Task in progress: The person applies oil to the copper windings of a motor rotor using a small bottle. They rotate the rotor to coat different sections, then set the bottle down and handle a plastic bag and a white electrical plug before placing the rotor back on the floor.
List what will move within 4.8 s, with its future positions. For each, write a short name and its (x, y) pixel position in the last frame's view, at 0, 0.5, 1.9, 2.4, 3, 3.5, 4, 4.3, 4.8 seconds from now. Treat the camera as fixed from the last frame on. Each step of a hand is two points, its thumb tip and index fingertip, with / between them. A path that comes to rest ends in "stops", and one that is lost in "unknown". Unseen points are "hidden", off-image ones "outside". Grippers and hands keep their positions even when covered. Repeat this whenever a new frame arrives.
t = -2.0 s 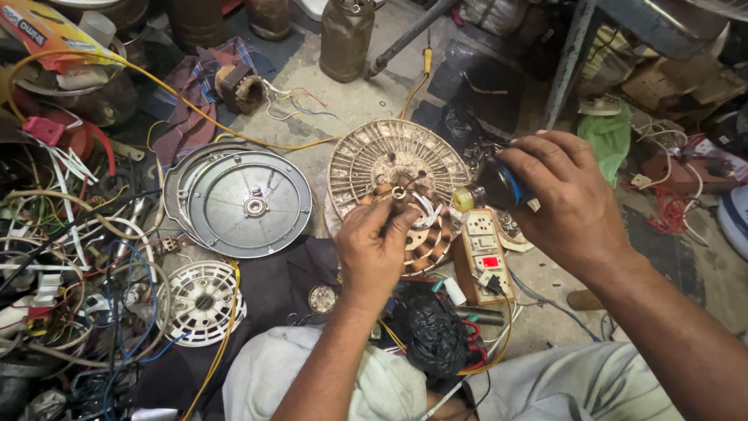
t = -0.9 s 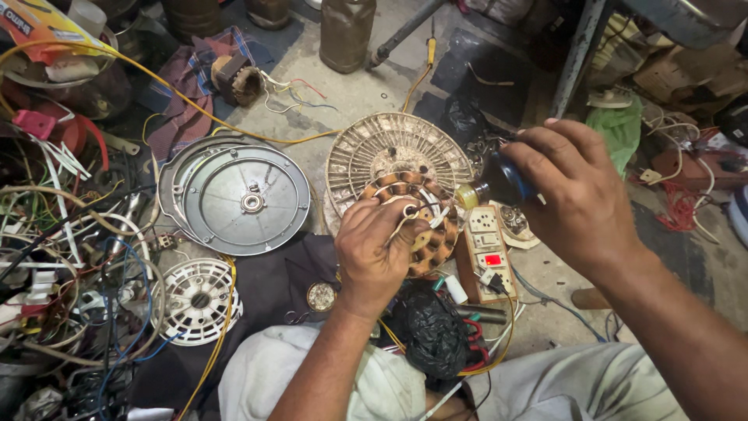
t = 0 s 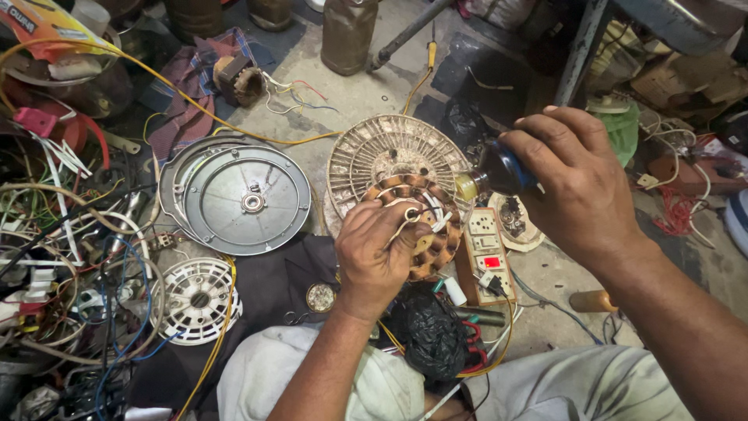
small dark oil bottle with blue label: (505, 167) (506, 165) (510, 175) (508, 179) (501, 187) (498, 192) (493, 201) (500, 188) (510, 168)
motor rotor with copper windings: (411, 227) (413, 229) (413, 225) (407, 222) (405, 219) (403, 218) (401, 216) (404, 216) (417, 227)
left hand: (428, 224)/(412, 205) (430, 226)/(416, 206) (418, 219)/(405, 203) (411, 212)/(398, 202) (408, 209)/(398, 199) (406, 207)/(394, 195) (407, 205)/(394, 194) (408, 206)/(394, 195) (426, 219)/(411, 204)
right hand: (518, 175)/(507, 139) (518, 170)/(508, 136) (523, 174)/(513, 144) (523, 177)/(511, 147) (525, 182)/(503, 155) (521, 187)/(498, 163) (513, 196)/(492, 174) (520, 181)/(502, 160) (530, 164)/(512, 137)

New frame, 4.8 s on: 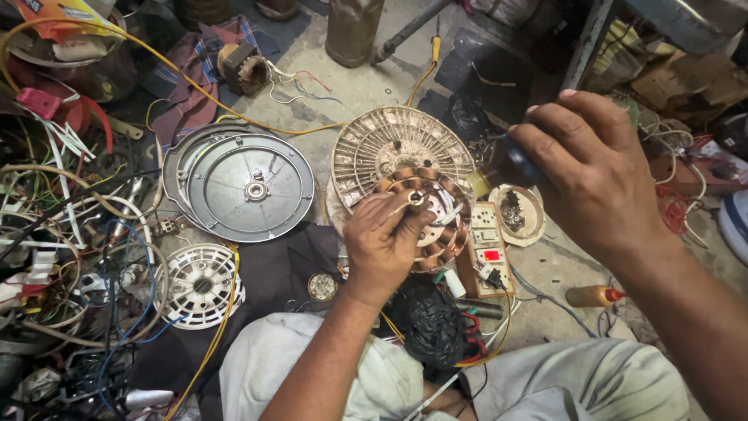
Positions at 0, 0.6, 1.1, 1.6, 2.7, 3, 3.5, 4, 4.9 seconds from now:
small dark oil bottle with blue label: (514, 161) (510, 163) (515, 167) (516, 172) (516, 170) (516, 170) (515, 174) (515, 177) (510, 184)
left hand: (429, 210)/(415, 195) (433, 220)/(432, 198) (434, 215)/(425, 194) (430, 210)/(422, 191) (426, 210)/(421, 190) (426, 209)/(423, 190) (430, 209)/(421, 193) (426, 206)/(415, 190) (420, 200)/(407, 184)
right hand: (534, 157)/(518, 129) (529, 160)/(511, 134) (534, 170)/(515, 142) (534, 171)/(517, 145) (534, 170)/(517, 145) (534, 174)/(520, 146) (538, 175)/(518, 148) (535, 176)/(515, 150) (530, 180)/(508, 159)

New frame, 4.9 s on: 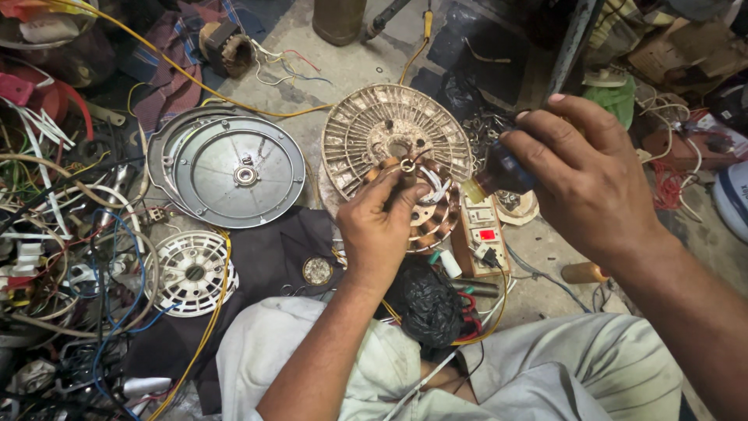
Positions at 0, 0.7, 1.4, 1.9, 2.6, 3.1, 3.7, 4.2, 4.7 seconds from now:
small dark oil bottle with blue label: (510, 166) (506, 171) (502, 171) (504, 172) (503, 174) (503, 177) (497, 184) (491, 190) (497, 183)
right hand: (530, 161)/(507, 139) (532, 163)/(504, 143) (521, 163)/(502, 142) (526, 165)/(505, 141) (528, 167)/(505, 146) (527, 167)/(504, 147) (520, 172)/(495, 156) (520, 178)/(490, 161) (522, 168)/(498, 152)

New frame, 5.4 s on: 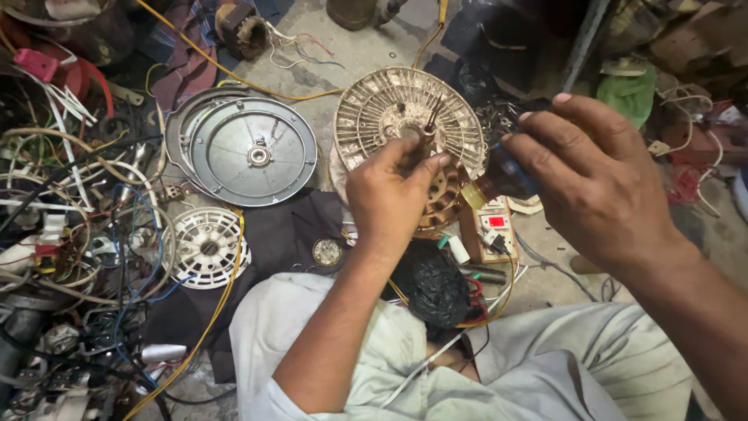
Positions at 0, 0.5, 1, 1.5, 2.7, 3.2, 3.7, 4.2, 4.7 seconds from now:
small dark oil bottle with blue label: (510, 171) (552, 134) (547, 129) (541, 134) (539, 137) (532, 142) (545, 121) (545, 122) (533, 142)
motor rotor with copper windings: (421, 187) (446, 154) (451, 148) (450, 150) (449, 151) (446, 155) stops
left hand: (442, 156)/(418, 137) (459, 106)/(437, 104) (465, 111)/(442, 97) (468, 117)/(448, 102) (465, 117)/(445, 100) (466, 118)/(442, 100) (469, 121)/(444, 104) (469, 122)/(444, 104) (468, 121)/(443, 111)
right hand: (541, 158)/(512, 140) (558, 167)/(562, 96) (568, 144)/(556, 94) (571, 137)/(548, 101) (565, 133)/(548, 105) (557, 141)/(538, 109) (574, 117)/(552, 88) (575, 119)/(555, 91) (561, 137)/(537, 113)

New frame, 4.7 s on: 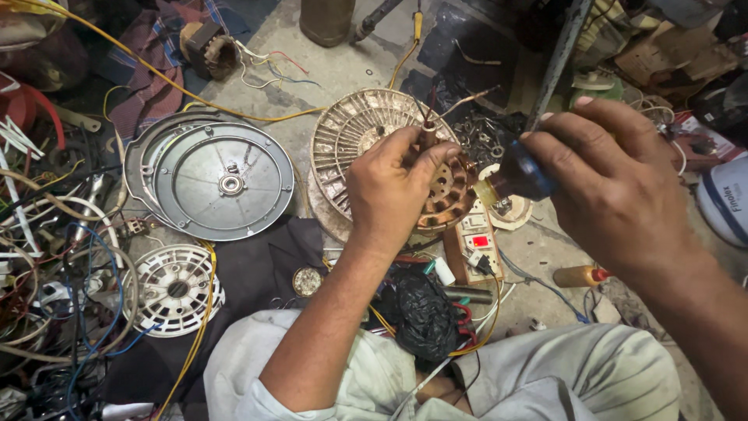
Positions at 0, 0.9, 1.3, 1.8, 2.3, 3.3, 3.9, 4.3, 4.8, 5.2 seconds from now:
small dark oil bottle with blue label: (524, 171) (515, 166) (524, 170) (548, 202) (531, 166) (512, 155) (507, 171) (498, 181) (521, 208) (484, 264)
motor rotor with copper windings: (432, 186) (429, 185) (433, 184) (428, 190) (422, 188) (422, 188) (420, 187) (419, 189) (419, 177) (408, 171)
left hand: (452, 147)/(425, 135) (456, 147)/(425, 133) (452, 148)/(422, 140) (423, 144)/(397, 161) (414, 148)/(395, 157) (407, 146)/(393, 161) (406, 145)/(393, 160) (418, 151)/(404, 163) (428, 152)/(410, 147) (419, 163)/(404, 140)
right hand: (554, 166)/(528, 141) (549, 152)/(521, 133) (525, 198)/(532, 138) (526, 223)/(559, 177) (541, 198)/(543, 133) (529, 166)/(516, 119) (530, 178)/(510, 139) (520, 186)/(502, 148) (495, 234)/(527, 183) (459, 284)/(483, 242)

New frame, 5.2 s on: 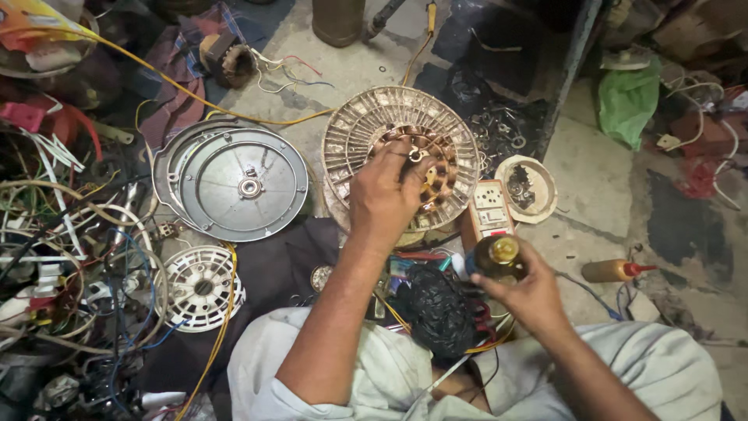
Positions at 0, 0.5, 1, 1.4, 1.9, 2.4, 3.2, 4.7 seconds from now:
small dark oil bottle with blue label: (499, 258) (482, 258) (494, 266) (496, 276) (499, 282) (506, 272) (534, 145) (504, 175)
left hand: (424, 161)/(408, 141) (438, 166)/(422, 153) (439, 242)/(422, 184) (438, 246)/(434, 195) (432, 242)/(421, 187) (415, 182)/(411, 152) (422, 157)/(406, 146) (430, 159)/(421, 140)
right hand: (474, 279)/(497, 236) (458, 271)/(480, 239) (478, 280)/(504, 249) (478, 291)/(504, 256) (478, 298)/(507, 262) (483, 288)/(511, 254) (551, 178)/(549, 111) (527, 178)/(506, 145)

